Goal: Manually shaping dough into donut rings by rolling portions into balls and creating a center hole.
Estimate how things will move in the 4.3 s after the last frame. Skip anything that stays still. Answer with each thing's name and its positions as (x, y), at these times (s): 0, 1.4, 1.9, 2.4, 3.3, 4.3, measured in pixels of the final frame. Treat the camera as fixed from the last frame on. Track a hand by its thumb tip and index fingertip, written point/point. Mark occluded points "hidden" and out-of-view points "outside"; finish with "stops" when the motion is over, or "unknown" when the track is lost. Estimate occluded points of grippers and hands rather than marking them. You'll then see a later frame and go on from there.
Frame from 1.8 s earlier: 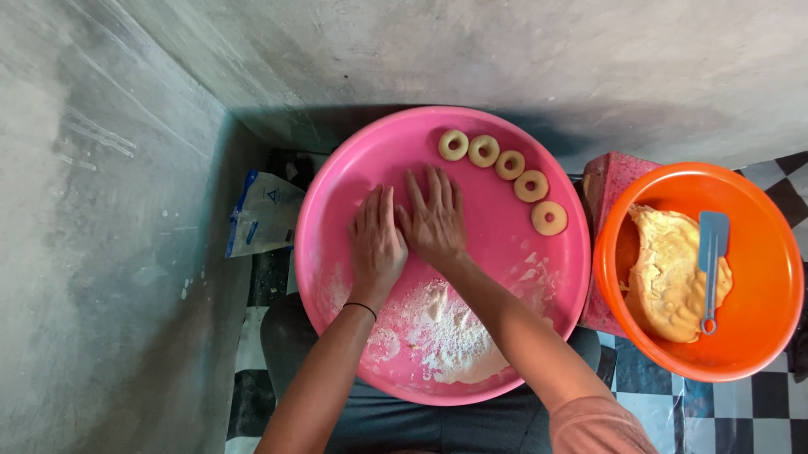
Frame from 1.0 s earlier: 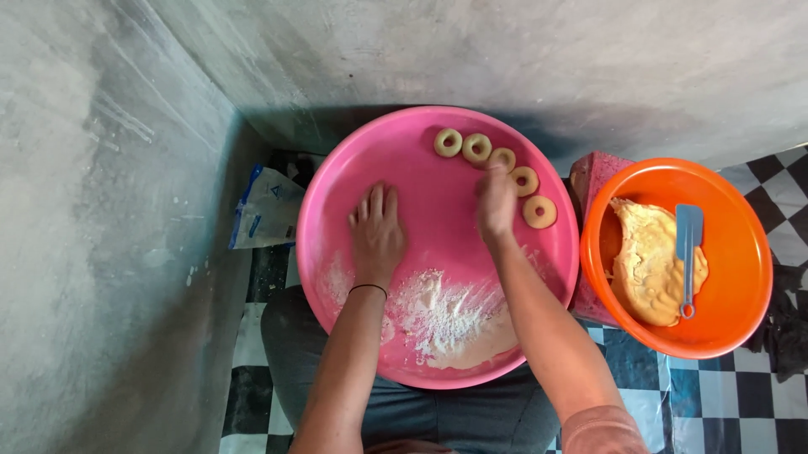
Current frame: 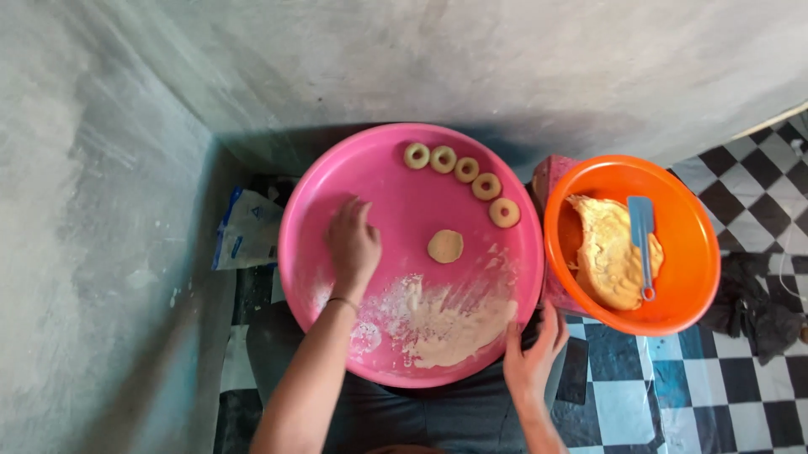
palm-sized dough portion: (444, 246) (444, 246) (444, 246) (444, 246) (429, 224) (445, 220)
left hand: (371, 224)/(368, 200) (293, 275)/(291, 265) (293, 287)/(300, 276) (359, 227)/(348, 203) (384, 208)/(367, 186) (386, 206)/(375, 183)
right hand: (513, 326)/(538, 303) (487, 345)/(479, 329) (491, 330)/(483, 311) (477, 282)/(485, 255) (421, 239)/(421, 208) (588, 212)/(602, 197)

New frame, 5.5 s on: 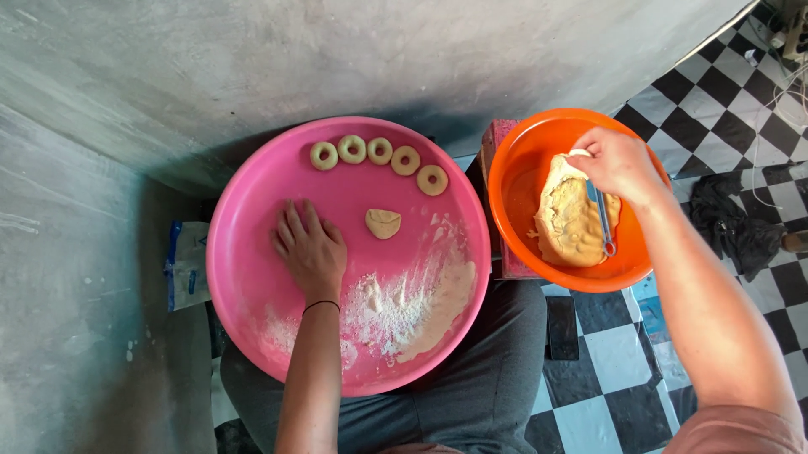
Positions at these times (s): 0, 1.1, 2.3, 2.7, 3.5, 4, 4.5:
small scrap of dough: (577, 158) (597, 188) (593, 223) (518, 217) (380, 205) hidden hidden
right hand: (573, 167)/(576, 155) (594, 200)/(598, 178) (590, 229)/(593, 219) (615, 239)/(592, 230) (392, 224)/(380, 204) (402, 255)/(376, 223) (384, 221)/(370, 208)

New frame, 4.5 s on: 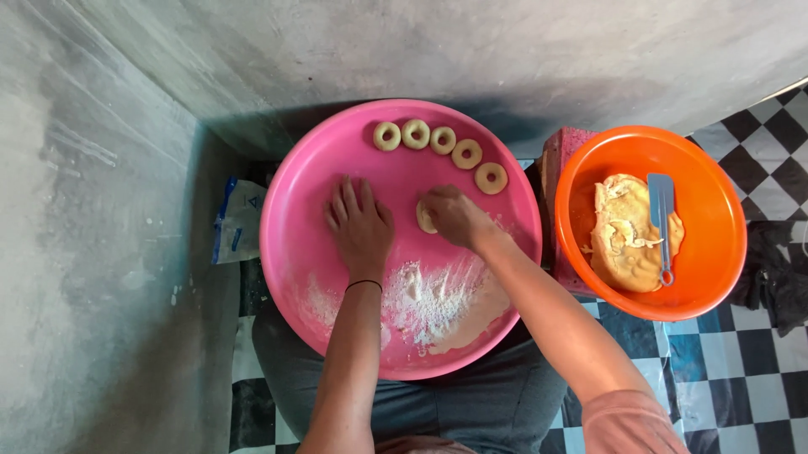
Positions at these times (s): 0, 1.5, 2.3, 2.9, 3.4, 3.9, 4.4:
palm-sized dough portion: (431, 217) hidden (428, 199) (427, 213) (427, 224) (423, 230) hidden
left hand: (377, 204)/(364, 181) (375, 204)/(363, 179) (374, 205)/(363, 183) (376, 207)/(364, 182) (375, 208)/(367, 186) (429, 226)/(409, 197) (423, 225)/(424, 225)
right hand: (433, 211)/(421, 195) (404, 229)/(399, 198) (406, 191)/(406, 181) (394, 229)/(393, 195) (437, 190)/(433, 168) (531, 358)/(521, 341) (517, 377)/(506, 363)

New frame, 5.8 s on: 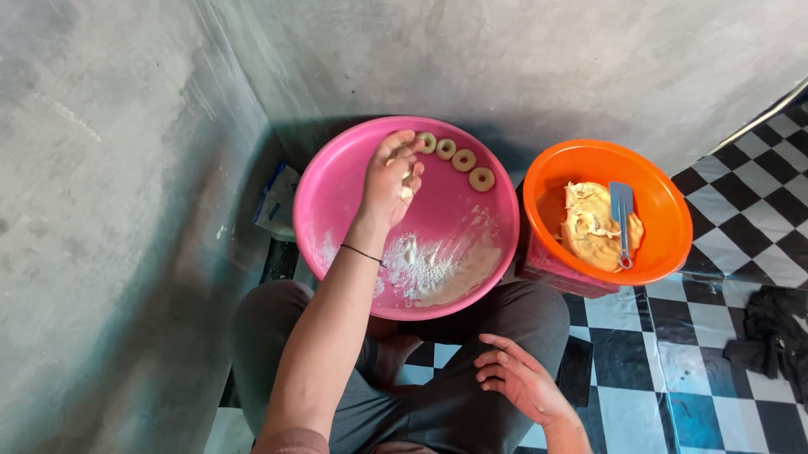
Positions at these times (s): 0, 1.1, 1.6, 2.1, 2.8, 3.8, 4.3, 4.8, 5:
palm-sized dough portion: (405, 188) hidden (393, 138) (406, 127) (415, 136) (398, 133) (417, 131) (417, 129) (423, 128)
left hand: (414, 151)/(415, 131) (400, 93)/(412, 115) (394, 118)/(390, 114) (419, 117)/(421, 117) (419, 140)/(417, 133) (391, 109)/(400, 130) (412, 112)/(421, 131) (426, 123)/(419, 134) (430, 134)/(423, 128)
right hand: (502, 354)/(483, 337) (462, 144)/(458, 129) (420, 164)/(416, 144) (410, 148)/(414, 142) (425, 142)/(423, 134) (416, 137)/(424, 124) (414, 148)/(415, 130) (424, 142)/(425, 126) (433, 137)/(430, 132)

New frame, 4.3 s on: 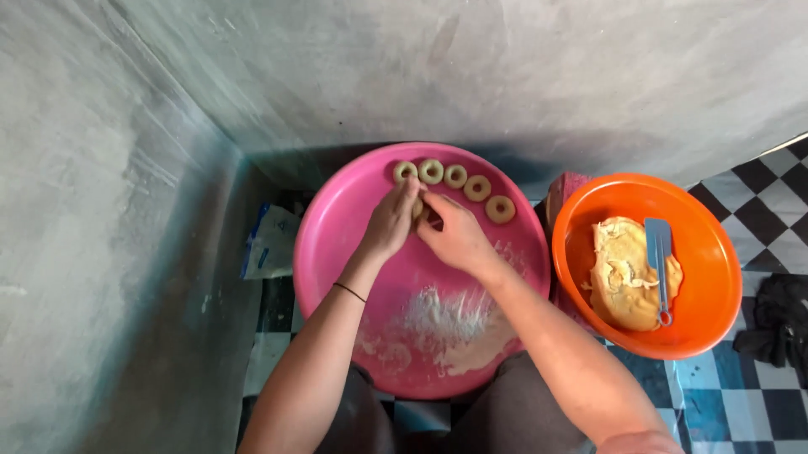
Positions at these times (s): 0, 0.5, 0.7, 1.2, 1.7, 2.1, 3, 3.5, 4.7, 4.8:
palm-sized dough portion: (418, 208) (419, 210) (425, 207) (423, 211) (418, 218) (411, 225) (430, 232) hidden hidden hidden
left hand: (411, 182)/(421, 195) (430, 198)/(420, 205) (435, 214)/(425, 195) (426, 215)/(418, 206) (397, 201)/(398, 203) (405, 189)/(422, 204) (434, 213)/(434, 237) (415, 192)/(423, 207) (422, 199)/(433, 185) (434, 190)/(446, 210)
right hand: (415, 228)/(415, 200) (428, 223)/(428, 199) (439, 213)/(433, 203) (439, 219)/(433, 207) (433, 226)/(432, 210) (417, 228)/(411, 207) unknown

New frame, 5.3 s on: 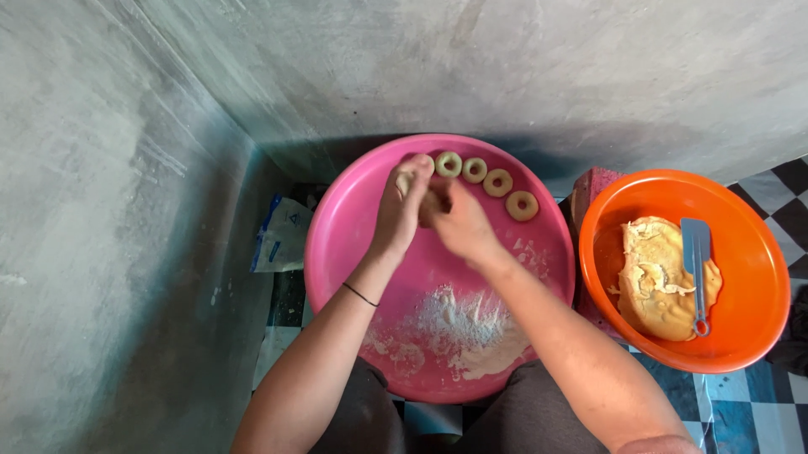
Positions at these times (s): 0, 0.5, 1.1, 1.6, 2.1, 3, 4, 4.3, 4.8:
palm-sized dough portion: (423, 199) (436, 194) (410, 215) hidden hidden (411, 201) (435, 190) (437, 186) (395, 193)
left hand: (424, 161)/(423, 159) (426, 193)/(423, 189) (395, 170)/(421, 191) (417, 177)/(451, 168) (422, 190)/(433, 175) (373, 161)/(422, 160) (427, 179)/(419, 175) (427, 175)/(423, 180) (384, 157)/(403, 161)
right hand: (418, 196)/(418, 183) (449, 195)/(450, 182) (415, 232)/(406, 194) (421, 194)/(413, 153) (416, 184)/(417, 143) (439, 173)/(436, 157) (447, 189)/(443, 170) (460, 179)/(456, 161) (440, 183)/(427, 160)

